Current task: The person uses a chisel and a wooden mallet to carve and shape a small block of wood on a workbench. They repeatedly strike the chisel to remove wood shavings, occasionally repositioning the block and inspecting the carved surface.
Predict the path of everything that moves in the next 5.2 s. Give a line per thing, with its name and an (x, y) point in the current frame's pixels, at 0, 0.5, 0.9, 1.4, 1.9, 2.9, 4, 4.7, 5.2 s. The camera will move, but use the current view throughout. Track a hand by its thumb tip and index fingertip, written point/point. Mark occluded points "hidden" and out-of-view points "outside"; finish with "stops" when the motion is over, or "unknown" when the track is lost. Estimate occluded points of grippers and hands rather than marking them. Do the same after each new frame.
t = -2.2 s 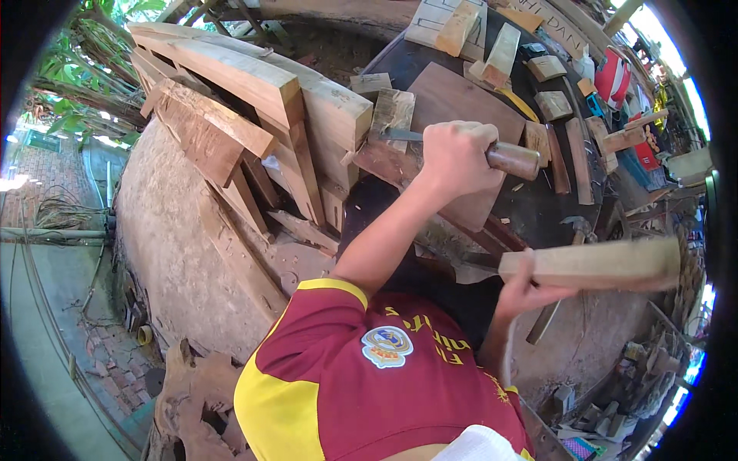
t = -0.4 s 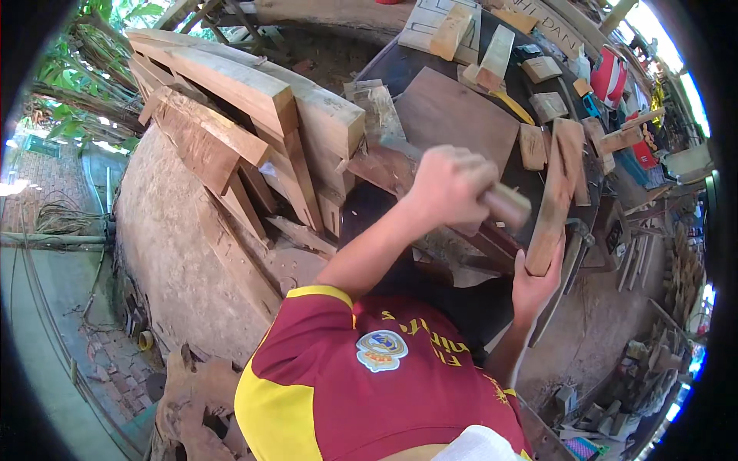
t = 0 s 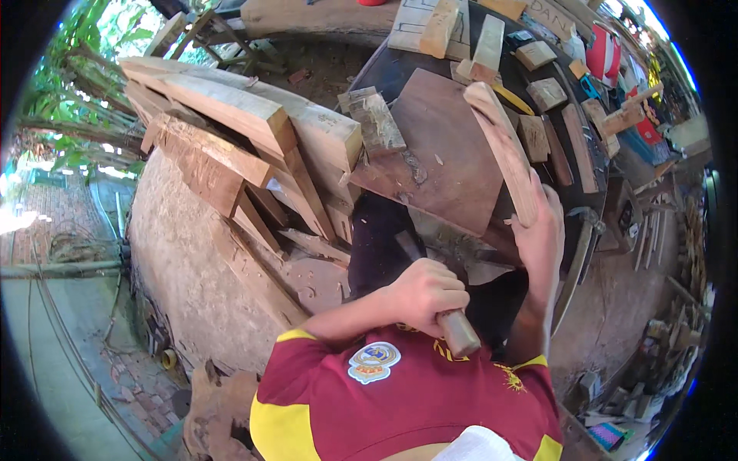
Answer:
wooden-handled chisel: (436, 297) (389, 289) (376, 284) (378, 279) (460, 222) (457, 181) (455, 176) stops
long wooden mallet club: (505, 150) (505, 157) (505, 157) (505, 157) (505, 157) (567, 189) (533, 213) (525, 194) (545, 217)
small carved wood block: (377, 124) (377, 124) (380, 131) (385, 153) stops
left hand: (453, 328)/(453, 313) (409, 306)/(408, 292) (395, 304)/(394, 288) (399, 293)/(396, 279) (475, 237)/(477, 222) (474, 194)/(467, 180) (471, 192)/(464, 176) (473, 190)/(465, 174) (476, 187)/(467, 174)
right hand: (523, 217)/(535, 171) (404, 177)/(415, 126) (389, 162)/(377, 85) (387, 192)/(419, 104) (506, 210)/(547, 167) (517, 254)/(542, 220) (501, 274)/(524, 231) (493, 291)/(500, 236) (492, 298)/(506, 259)

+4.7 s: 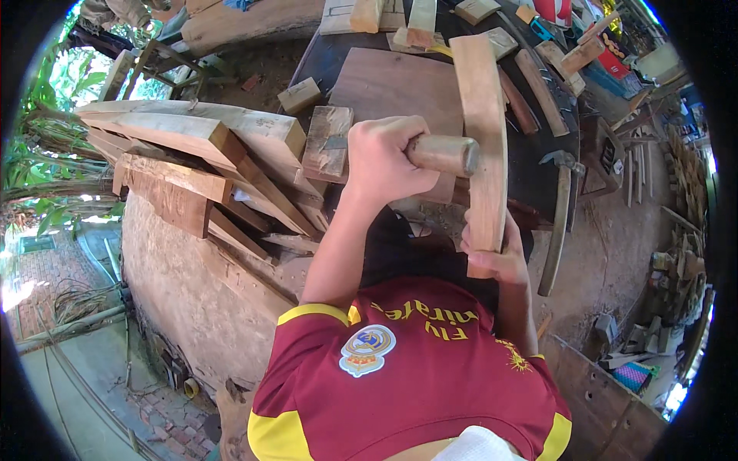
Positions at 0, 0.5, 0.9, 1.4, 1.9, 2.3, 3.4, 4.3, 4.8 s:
wooden-handled chisel: (406, 149) (409, 145) (416, 142) (411, 134) (415, 136) (413, 131) (416, 110) (412, 114) (422, 166)
long wooden mallet club: (485, 150) (512, 171) (517, 181) (620, 255) (579, 195) (504, 167) (536, 147) (504, 144) (525, 172)
left hand: (427, 157)/(415, 143) (429, 154)/(416, 142) (435, 148)/(423, 136) (435, 139)/(420, 127) (437, 140)/(423, 130) (438, 139)/(427, 125) (441, 112)/(428, 103) (440, 115)/(428, 108) (444, 177)/(436, 168)
right hand: (474, 258)/(472, 199) (475, 265)/(483, 221) (504, 254)/(522, 219) (563, 252)/(589, 229) (509, 241)/(526, 221) (477, 239)/(489, 220) (508, 212)/(522, 184) (496, 207)/(509, 181) (491, 229)/(506, 203)

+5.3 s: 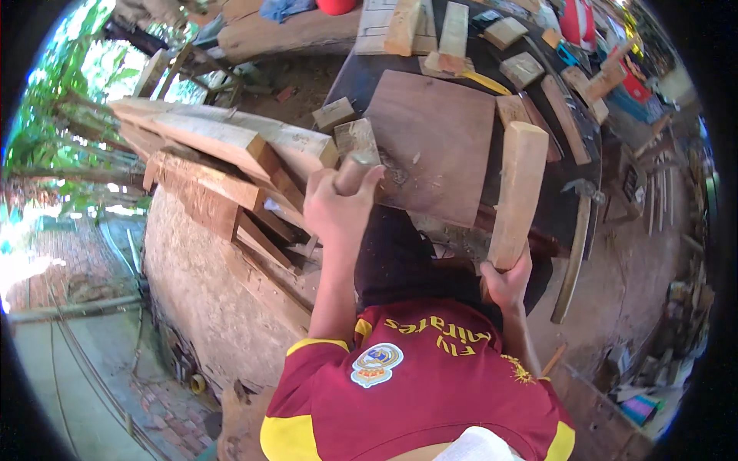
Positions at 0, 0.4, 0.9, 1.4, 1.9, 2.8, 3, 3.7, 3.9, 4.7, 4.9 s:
wooden-handled chisel: (348, 179) (351, 184) (348, 197) (381, 204) (437, 171) (441, 151) (440, 153) (441, 136) (447, 133) (440, 128) (439, 131)
long wooden mallet club: (518, 196) (488, 197) (487, 199) (500, 199) (521, 207) (610, 234) (557, 165) (630, 210) (539, 153) (607, 191) (530, 140)
small carved wood block: (357, 143) (360, 149) (357, 159) stops
left hand: (373, 171)/(346, 185) (376, 178)/(347, 184) (364, 193)/(346, 190) (400, 198)/(390, 196) (459, 167)/(449, 163) (462, 160)/(449, 147) (462, 160)/(449, 149) (466, 142)/(453, 131) (471, 141)/(458, 130) (468, 131)/(455, 122) (464, 132)/(452, 123)
right hand: (489, 262)/(505, 231) (476, 264)/(490, 233) (477, 266)/(491, 231) (484, 265)/(501, 233) (497, 269)/(515, 240) (551, 231)/(589, 210) (545, 236)/(581, 198) (573, 208)/(614, 202) (526, 220)/(564, 188) (558, 198)/(595, 185) (514, 209)/(550, 175)

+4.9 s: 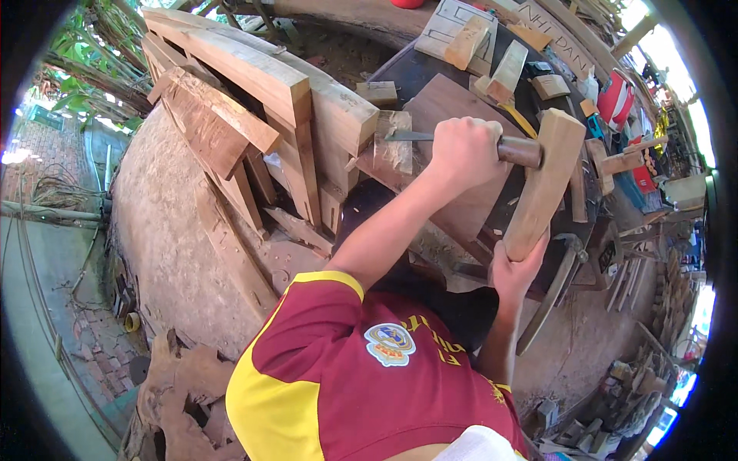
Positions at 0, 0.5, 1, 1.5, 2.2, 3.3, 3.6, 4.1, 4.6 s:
wooden-handled chisel: (473, 145) (471, 146) (477, 241) (416, 280) (503, 241) (535, 255) (525, 240) (528, 235) (529, 245)
long wooden mallet club: (544, 184) (543, 188) (516, 159) (508, 168) stops
left hand: (494, 155)/(487, 143) (490, 158)/(485, 146) (497, 259)/(492, 239) (425, 299)/(434, 238) (302, 327)/(307, 335) (309, 301)/(313, 308) (307, 303)/(312, 309) stops
right hand: (510, 239)/(552, 220) (510, 246)/(548, 227) (503, 216)/(534, 181) (400, 265)/(411, 240) (487, 235)/(484, 232) (524, 245)/(521, 242) (514, 231)/(510, 228) (515, 225)/(514, 222) (519, 237)/(514, 236)

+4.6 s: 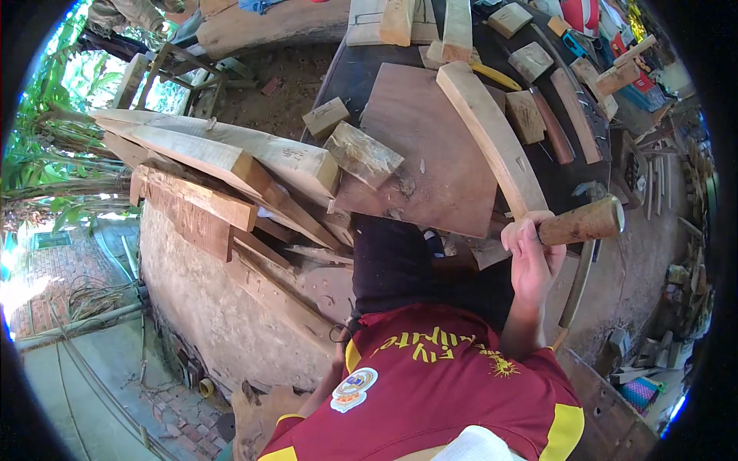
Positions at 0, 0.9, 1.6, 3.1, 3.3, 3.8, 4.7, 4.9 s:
wooden-handled chisel: (544, 232) (546, 240) (540, 246) (538, 251) (548, 267) (544, 253) (542, 253) (540, 258)
small carved wood block: (364, 154) (364, 154) (364, 154) (364, 154) (364, 154) (374, 163) (371, 189) (371, 189)
left hand: (354, 329)/(360, 331) (351, 324)/(356, 325) (354, 329)/(359, 328) (341, 325)/(347, 320) (331, 267)/(330, 266) (398, 209)/(392, 185) (362, 236)/(332, 211) (314, 279)/(307, 274)
right hand: (530, 226)/(525, 225) (528, 234)/(528, 233) (524, 238)/(521, 236) (518, 245)/(519, 245) (532, 265)/(532, 255) (568, 244)/(564, 236) (545, 247)/(553, 238) (544, 254)/(551, 244)

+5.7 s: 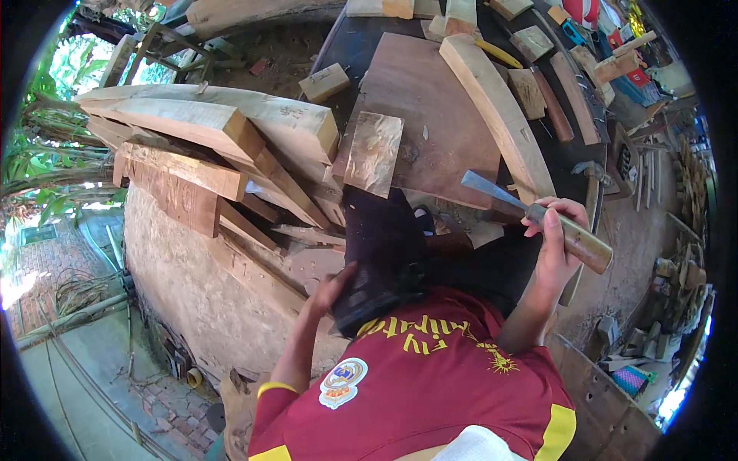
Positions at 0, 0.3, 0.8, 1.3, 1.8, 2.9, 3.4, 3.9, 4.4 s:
wooden-handled chisel: (542, 218) (539, 221) (530, 206) (490, 201) (469, 181) (460, 182) (440, 147) (435, 131) (446, 124)
long wooden mallet club: (502, 115) (502, 115) (502, 115) (502, 115) (502, 115) (502, 115) (545, 136) (657, 211) (550, 127)
small carved wood block: (374, 154) (374, 154) (374, 154) (373, 149) (365, 157) (356, 157) stops
left hand: (352, 267)/(351, 272) (370, 250)/(352, 238) (380, 198)/(335, 170) (376, 192)/(328, 161) (376, 200)/(335, 173) (481, 188)/(477, 171) (466, 153)/(448, 148) (463, 138)/(438, 135) (465, 129)/(448, 122)
right hand: (548, 212)/(553, 203) (543, 220)/(553, 210) (558, 218)/(551, 192) (515, 205)/(509, 182) (480, 193)/(485, 165) (519, 187)/(542, 149) (531, 188)/(538, 149) (557, 231)/(610, 216) (541, 221)/(593, 192)

